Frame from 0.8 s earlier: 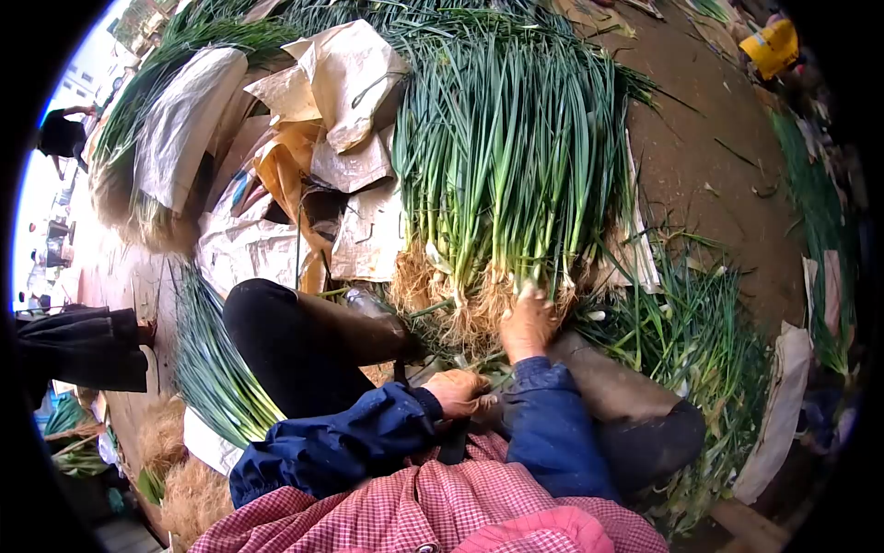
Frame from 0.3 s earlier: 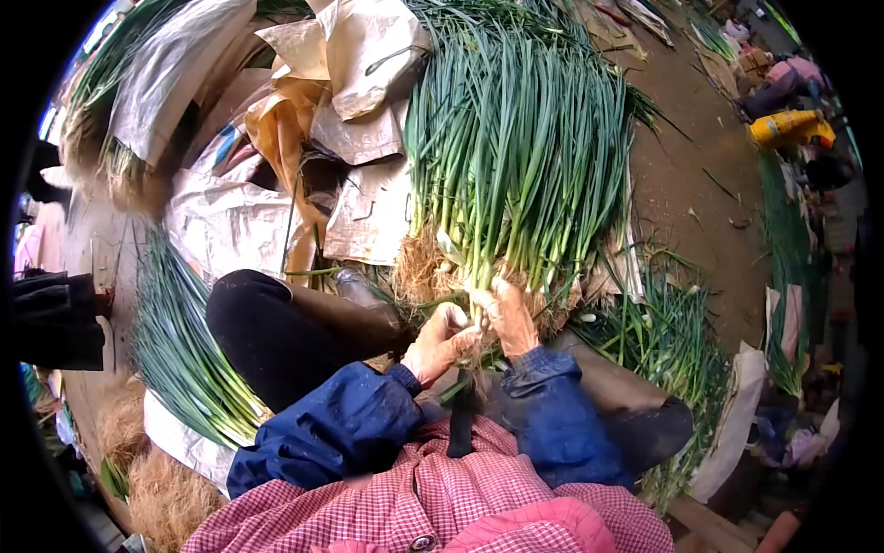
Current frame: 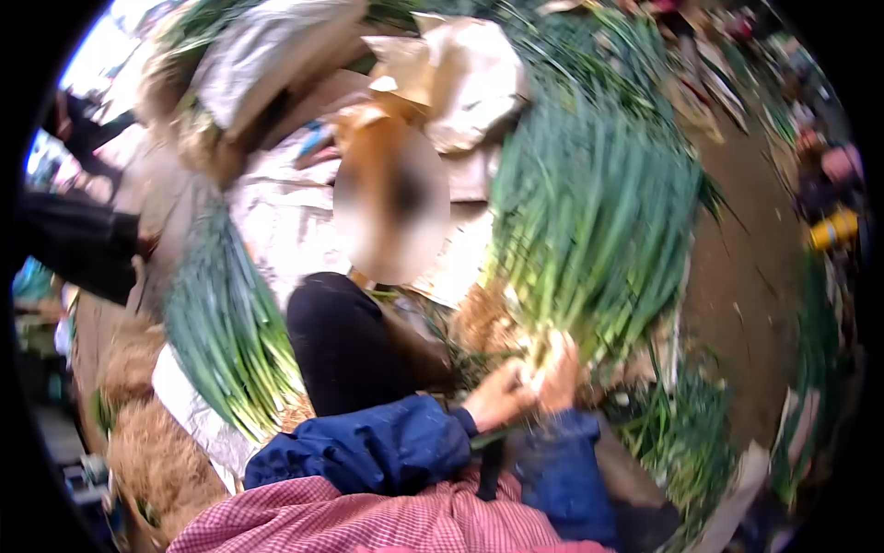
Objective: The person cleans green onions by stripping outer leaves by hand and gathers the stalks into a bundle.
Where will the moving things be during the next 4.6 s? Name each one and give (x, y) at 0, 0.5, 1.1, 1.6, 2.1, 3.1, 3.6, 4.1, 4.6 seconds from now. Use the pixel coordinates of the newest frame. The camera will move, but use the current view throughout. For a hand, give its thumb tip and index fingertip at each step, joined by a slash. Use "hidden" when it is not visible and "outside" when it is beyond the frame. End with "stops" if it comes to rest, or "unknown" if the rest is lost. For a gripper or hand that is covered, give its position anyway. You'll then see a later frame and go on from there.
bunch of green onions: (564, 270) (594, 292) (591, 312) (579, 313) (586, 316) (580, 301) (606, 312) (609, 312) (585, 311)
handful of outer onion leaves: hidden hidden hidden (605, 391) (600, 383) (591, 368) (635, 418) (634, 347) (617, 380)
left hand: (528, 394)/(526, 383) (531, 390)/(534, 373) (521, 401)/(523, 398) (523, 395)/(526, 391) (536, 419)/(534, 411) (536, 371)/(535, 359) (577, 387)/(579, 379) (573, 402)/(571, 398) (547, 391)/(546, 386)
right hand: (530, 354)/(554, 336) (579, 373)/(569, 365) (555, 375)/(547, 371) (580, 417)/(564, 418) (569, 350)/(555, 353) (565, 373)/(552, 372) (621, 435)/(599, 446) (618, 351)/(601, 358) (595, 384)/(583, 389)

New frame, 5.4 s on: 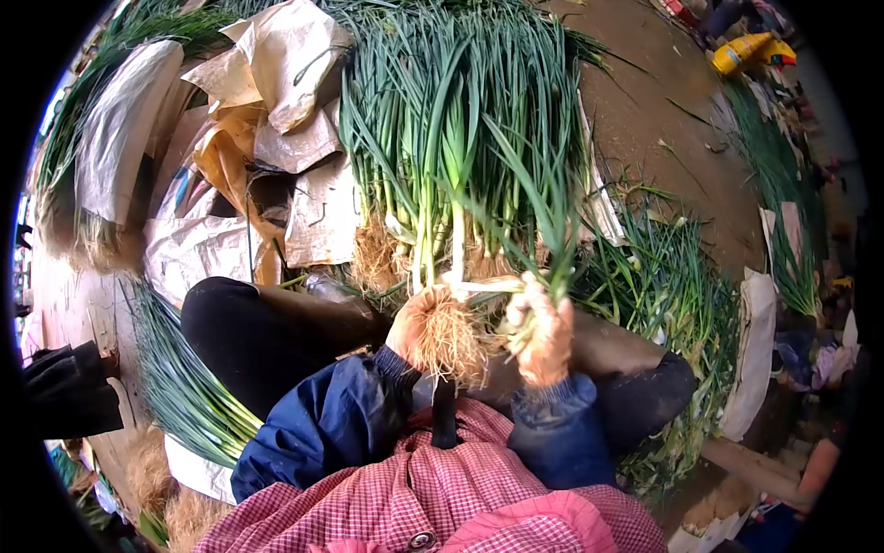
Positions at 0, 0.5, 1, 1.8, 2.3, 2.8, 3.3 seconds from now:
bunch of green onions: (445, 182) (384, 159) (387, 194) (416, 208) (402, 205) (397, 206) (409, 210)
handful of outer onion leaves: hidden hidden hidden (566, 247) (490, 237) (482, 264) (532, 249)
left hand: (445, 294)/(454, 290) (416, 262)/(424, 250) (445, 289)/(442, 282) (450, 295)/(447, 290) (440, 297)/(438, 289) (438, 293)/(437, 284) (439, 308)/(447, 288)
right hand: (538, 283)/(529, 277) (684, 315)/(683, 314) (476, 260)/(475, 266) (547, 268)/(536, 263) (465, 263)/(465, 264) (476, 299)/(468, 299) (506, 273)/(499, 279)

